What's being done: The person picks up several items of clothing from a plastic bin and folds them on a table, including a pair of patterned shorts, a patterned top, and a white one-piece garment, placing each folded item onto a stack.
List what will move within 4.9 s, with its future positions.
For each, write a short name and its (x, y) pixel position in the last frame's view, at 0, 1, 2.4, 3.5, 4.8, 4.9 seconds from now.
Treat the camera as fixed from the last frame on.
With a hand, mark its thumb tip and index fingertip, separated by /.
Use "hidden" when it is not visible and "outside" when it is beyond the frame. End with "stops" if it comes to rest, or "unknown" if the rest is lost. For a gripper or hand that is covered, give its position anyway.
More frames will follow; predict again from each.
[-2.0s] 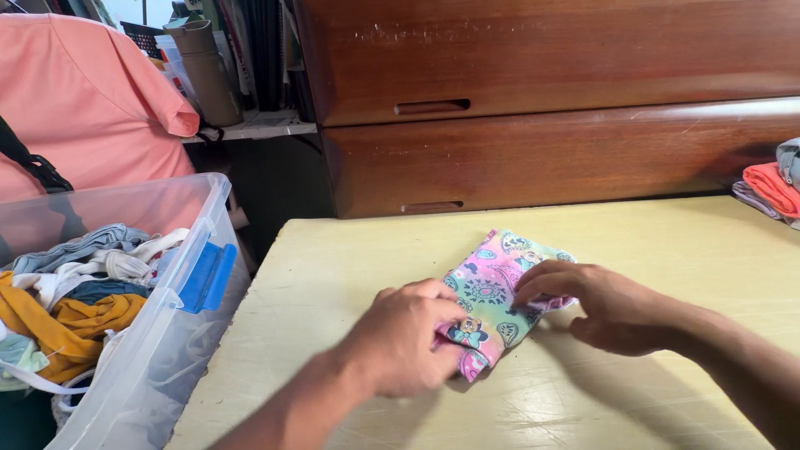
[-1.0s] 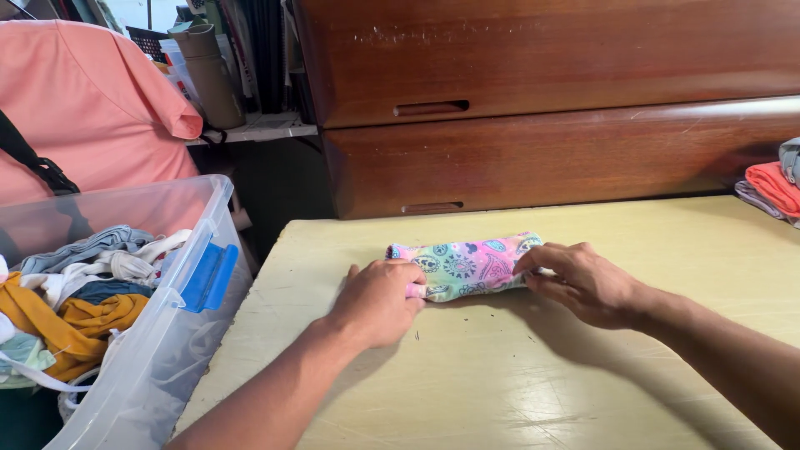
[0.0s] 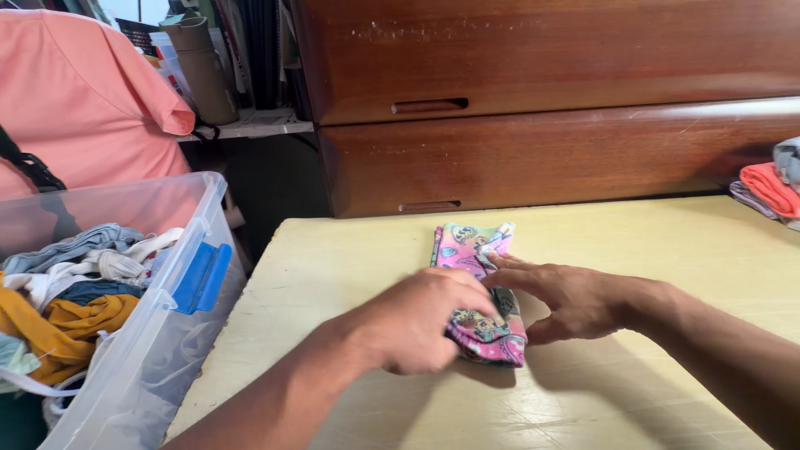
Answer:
pink and green patterned shorts: (480, 294) (482, 270) (495, 280) (480, 287) (471, 257) (473, 257)
left hand: (464, 355)/(498, 321) (460, 262)/(460, 255) (466, 274)/(450, 278) (447, 316)/(467, 279) (430, 238)/(427, 238) (442, 247)/(446, 237)
right hand: (536, 340)/(479, 280) (509, 268)/(495, 291) (508, 275)/(503, 270) (536, 351)/(487, 269) (487, 227)/(506, 237) (485, 226)/(507, 234)

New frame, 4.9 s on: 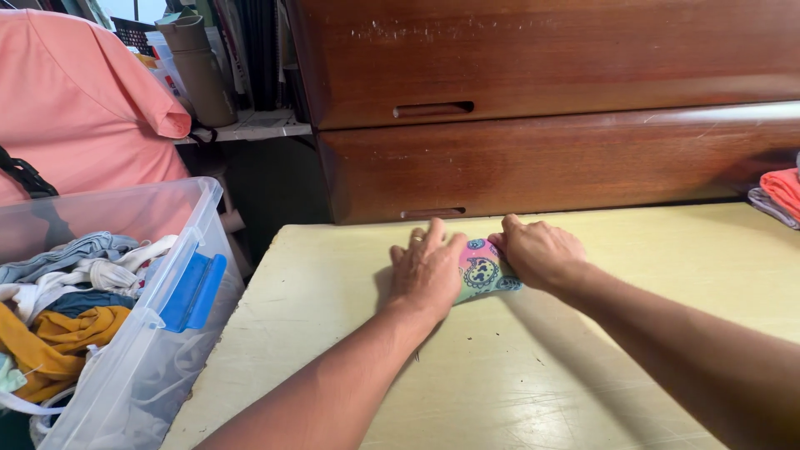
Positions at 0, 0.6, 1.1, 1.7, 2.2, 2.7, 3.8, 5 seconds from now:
pink and green patterned shorts: (480, 269) (539, 259) (688, 276) outside outside outside outside hidden
left hand: (445, 255)/(449, 245) (511, 291)/(487, 262) (638, 295)/(633, 281) (742, 283)/(705, 251) (735, 282)/(704, 250) (743, 287)/(712, 250) (624, 271)/(615, 265) outside
right hand: (490, 234)/(512, 242) (537, 281)/(558, 263) (663, 283)/(672, 259) outside outside outside (604, 230)/(606, 234) (81, 312)/(92, 286)

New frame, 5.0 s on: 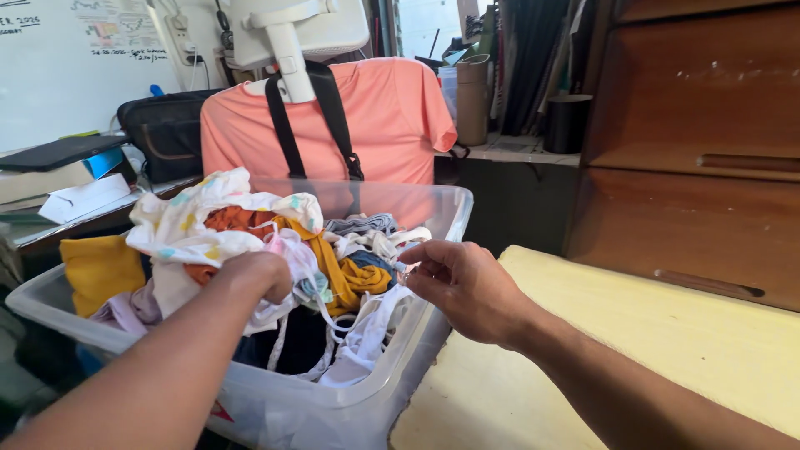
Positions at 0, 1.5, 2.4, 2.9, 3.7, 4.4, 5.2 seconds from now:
white heart-print baby pants: (200, 222) (322, 165) outside outside outside outside outside
left hand: (266, 290)/(266, 290) (335, 127)/(322, 121) (720, 394)/(709, 341) (762, 329)/(764, 334) outside/(791, 205) (619, 299)/(639, 304) (608, 315)/(586, 300)
right hand: (407, 281)/(407, 264) (413, 296)/(406, 273) outside outside outside outside outside/(793, 385)

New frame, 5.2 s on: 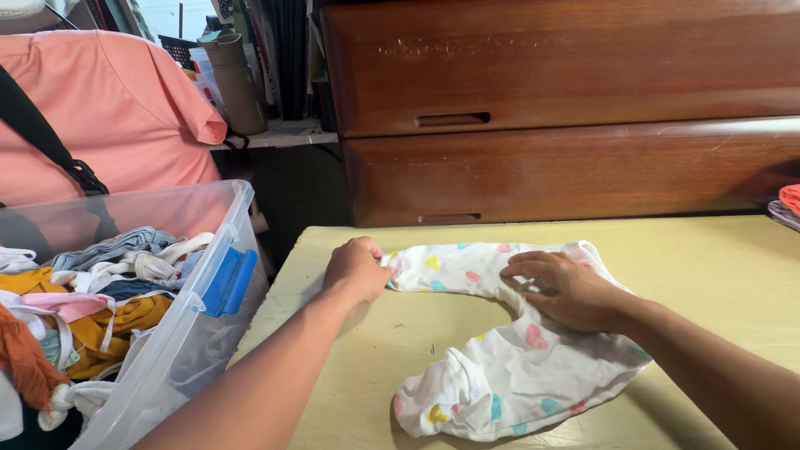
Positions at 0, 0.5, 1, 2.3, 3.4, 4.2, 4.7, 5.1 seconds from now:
white heart-print baby pants: (538, 335) (546, 329) (544, 329) (556, 328) (529, 302) (535, 294) stops
left hand: (394, 266)/(377, 258) (368, 232)/(363, 232) (406, 242)/(402, 244) (503, 271)/(503, 262) (507, 302)/(485, 280) (410, 281)/(414, 289) (375, 295)/(357, 314) (378, 302)/(377, 312)
right hand: (516, 293)/(504, 278) (540, 317)/(506, 276) (537, 315)/(504, 276) (580, 272)/(599, 271) (541, 330)/(530, 280) (520, 354)/(485, 319) (499, 320)/(479, 307) (459, 341)/(429, 323)

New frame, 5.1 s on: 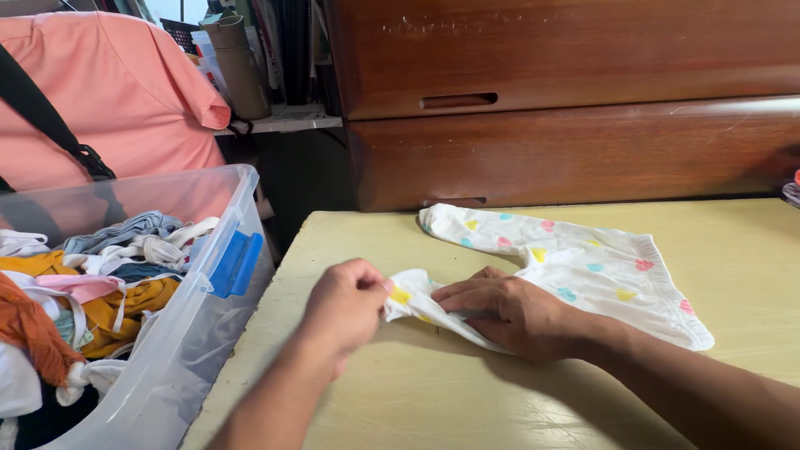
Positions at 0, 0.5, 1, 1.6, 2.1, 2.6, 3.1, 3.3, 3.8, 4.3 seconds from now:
white heart-print baby pants: (556, 275) (558, 274) (542, 279) (547, 288) (548, 231) (547, 265) (545, 275) (537, 279) (531, 283) (531, 283)
left hand: (390, 285)/(389, 295) (382, 319)/(391, 300) (473, 353)/(453, 301) (415, 323)/(416, 317) (446, 172)/(447, 176) (452, 225)/(445, 217) (429, 259)/(438, 248) (423, 252)/(426, 238) (432, 249)/(410, 236) (553, 300)/(532, 275)
right hand: (472, 324)/(441, 306) (463, 344)/(422, 324) (546, 322)/(525, 298) (664, 364)/(663, 350) (652, 220)/(655, 228) (630, 282)/(632, 270) (647, 250)/(645, 254) (635, 260)/(648, 243) (619, 262)/(637, 266) (561, 287)/(546, 267)

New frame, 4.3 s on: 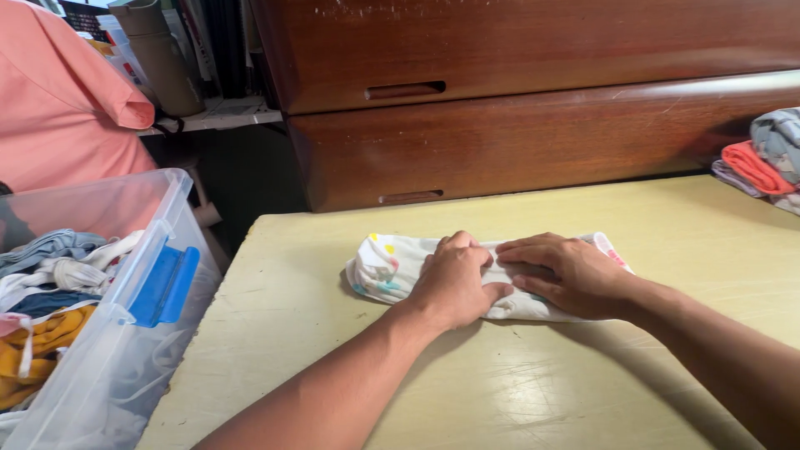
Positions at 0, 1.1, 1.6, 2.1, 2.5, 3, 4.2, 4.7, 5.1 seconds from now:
white heart-print baby pants: (488, 275) (458, 266) (453, 263) (464, 273) (450, 278) (501, 272) (492, 265) stops
left hand: (508, 292)/(487, 268) (418, 266)/(387, 254) (357, 247)/(337, 237) (415, 258)/(411, 237) (439, 339)/(449, 307) (476, 350)/(499, 306) (461, 289)/(456, 285) (467, 296)/(492, 279) (462, 321)/(493, 266)
right hand: (516, 278)/(501, 259) (492, 268)/(493, 256) (492, 278)/(489, 249) (501, 283)/(495, 273) (551, 322)/(500, 310) (568, 352)/(550, 323) (537, 267)/(546, 257) (555, 285)/(524, 265) (561, 309)/(518, 292)

